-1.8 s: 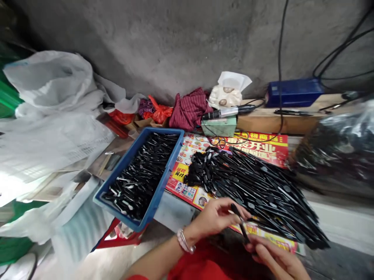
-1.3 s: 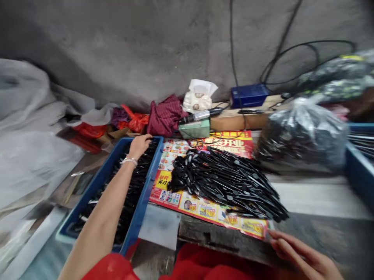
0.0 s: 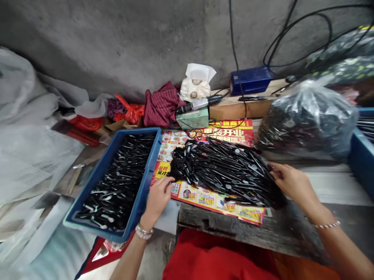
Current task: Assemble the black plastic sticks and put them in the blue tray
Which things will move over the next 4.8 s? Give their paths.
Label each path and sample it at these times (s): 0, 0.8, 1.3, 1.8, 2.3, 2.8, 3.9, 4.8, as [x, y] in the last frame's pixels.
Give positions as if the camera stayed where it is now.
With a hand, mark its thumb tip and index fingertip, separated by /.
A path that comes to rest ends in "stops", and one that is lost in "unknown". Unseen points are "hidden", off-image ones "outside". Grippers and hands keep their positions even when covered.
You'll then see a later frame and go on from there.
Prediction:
black plastic stick: [269, 169] [304, 197] [250, 208] [252, 212] [241, 215] [242, 216] [237, 214] [234, 209]
small black plastic clip: hidden [176, 174] [196, 181] [206, 188] [232, 206] [234, 212] [233, 211] [231, 207]
left hand: [172, 185]/[176, 181] [178, 177]/[180, 173] [193, 181]/[197, 181] [202, 186]/[207, 187] [229, 201]/[236, 207] [231, 209]/[237, 211] [230, 212]/[236, 210] [230, 208]/[237, 208]
right hand: [275, 173]/[269, 165] [308, 207]/[299, 204] [261, 215]/[257, 213] [251, 213]/[246, 211] [237, 216]/[229, 211] [237, 217]/[234, 218] [238, 215]/[238, 224] [247, 217]/[239, 211]

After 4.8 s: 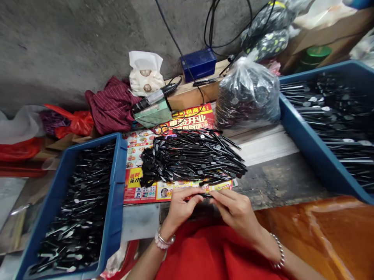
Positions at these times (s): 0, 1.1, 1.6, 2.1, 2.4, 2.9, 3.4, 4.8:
black plastic stick: [205, 196] [173, 204] [97, 148] hidden hidden hidden hidden hidden
small black plastic clip: [201, 195] [170, 196] hidden hidden hidden hidden hidden hidden
small black plastic clip: hidden hidden hidden hidden hidden hidden [145, 188] [166, 194]
left hand: [201, 196]/[207, 193] [171, 201]/[177, 194] [99, 149]/[105, 146] [136, 147]/[142, 144] [176, 189]/[183, 188] [177, 197]/[182, 198] [143, 192]/[148, 185] [166, 194]/[170, 188]

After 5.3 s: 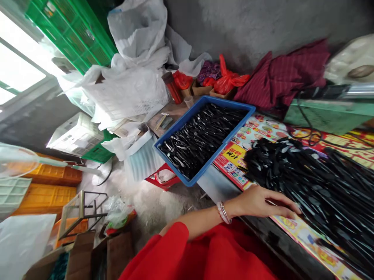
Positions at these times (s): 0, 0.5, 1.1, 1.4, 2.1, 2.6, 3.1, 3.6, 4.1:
black plastic stick: hidden hidden [343, 262] [349, 253] [361, 225] [358, 222] [358, 224] [361, 225] [365, 232]
small black plastic clip: [282, 198] [287, 207] [336, 249] [341, 242] [353, 218] [350, 215] [347, 217] [349, 219] [354, 226]
left hand: [296, 218]/[303, 214] [289, 210]/[300, 211] [329, 242]/[348, 257] [340, 244]/[359, 252] [339, 210]/[358, 218] [344, 212]/[361, 219] [334, 214]/[359, 222] [336, 216]/[355, 223] [344, 224]/[359, 231]

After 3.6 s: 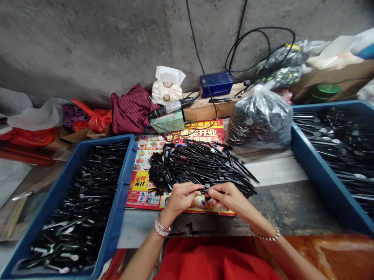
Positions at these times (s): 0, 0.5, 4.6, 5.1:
left hand: [199, 192]/[206, 189] [201, 196]/[207, 194] [170, 179]/[175, 176] [182, 193]/[188, 193]

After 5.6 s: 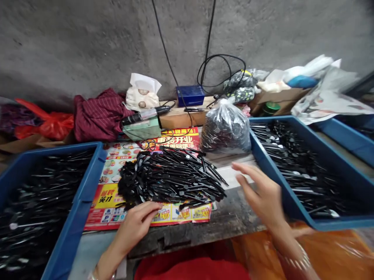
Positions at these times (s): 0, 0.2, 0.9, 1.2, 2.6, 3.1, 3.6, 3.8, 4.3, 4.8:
black plastic stick: hidden [209, 165] [224, 177] [219, 204] [212, 214] [208, 218] [206, 217] [196, 226] [189, 229] [189, 212]
small black plastic clip: hidden hidden hidden hidden [138, 200] [150, 207] [163, 214] [165, 213] [177, 221] [181, 217]
left hand: [156, 212]/[163, 210] [155, 216]/[162, 215] [130, 205]/[135, 197] [141, 198]/[144, 191] [139, 200]/[141, 194] [156, 213]/[162, 215] [160, 214]/[167, 213] [164, 215]/[170, 213] [173, 222]/[181, 219] [179, 218]/[184, 216]
right hand: [229, 172]/[225, 164] [213, 169]/[212, 165] [227, 178]/[230, 177] [227, 195]/[224, 193] [212, 207]/[205, 205] [207, 210]/[200, 210] [204, 219]/[198, 216] [197, 229]/[192, 229] [193, 233]/[184, 230] [185, 216]/[183, 214]

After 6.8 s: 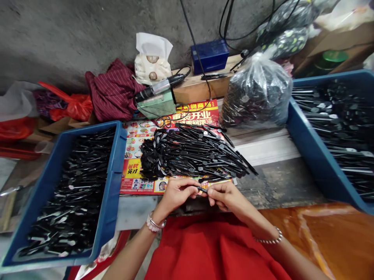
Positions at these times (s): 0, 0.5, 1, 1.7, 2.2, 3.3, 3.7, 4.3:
black plastic stick: hidden hidden hidden hidden hidden hidden [241, 161] [222, 197]
left hand: [196, 188]/[202, 187] [196, 190]/[202, 189] [195, 190]/[201, 190] [194, 190]/[201, 187] [199, 198]/[204, 191] [105, 138]/[107, 132] [146, 178]/[151, 177] [171, 182]/[175, 177]
right hand: [205, 190]/[208, 202] [204, 192]/[209, 203] [203, 192]/[210, 206] [212, 196]/[203, 191] [211, 200]/[203, 194] [244, 163]/[246, 158] [242, 166]/[245, 165] [220, 188]/[215, 187]

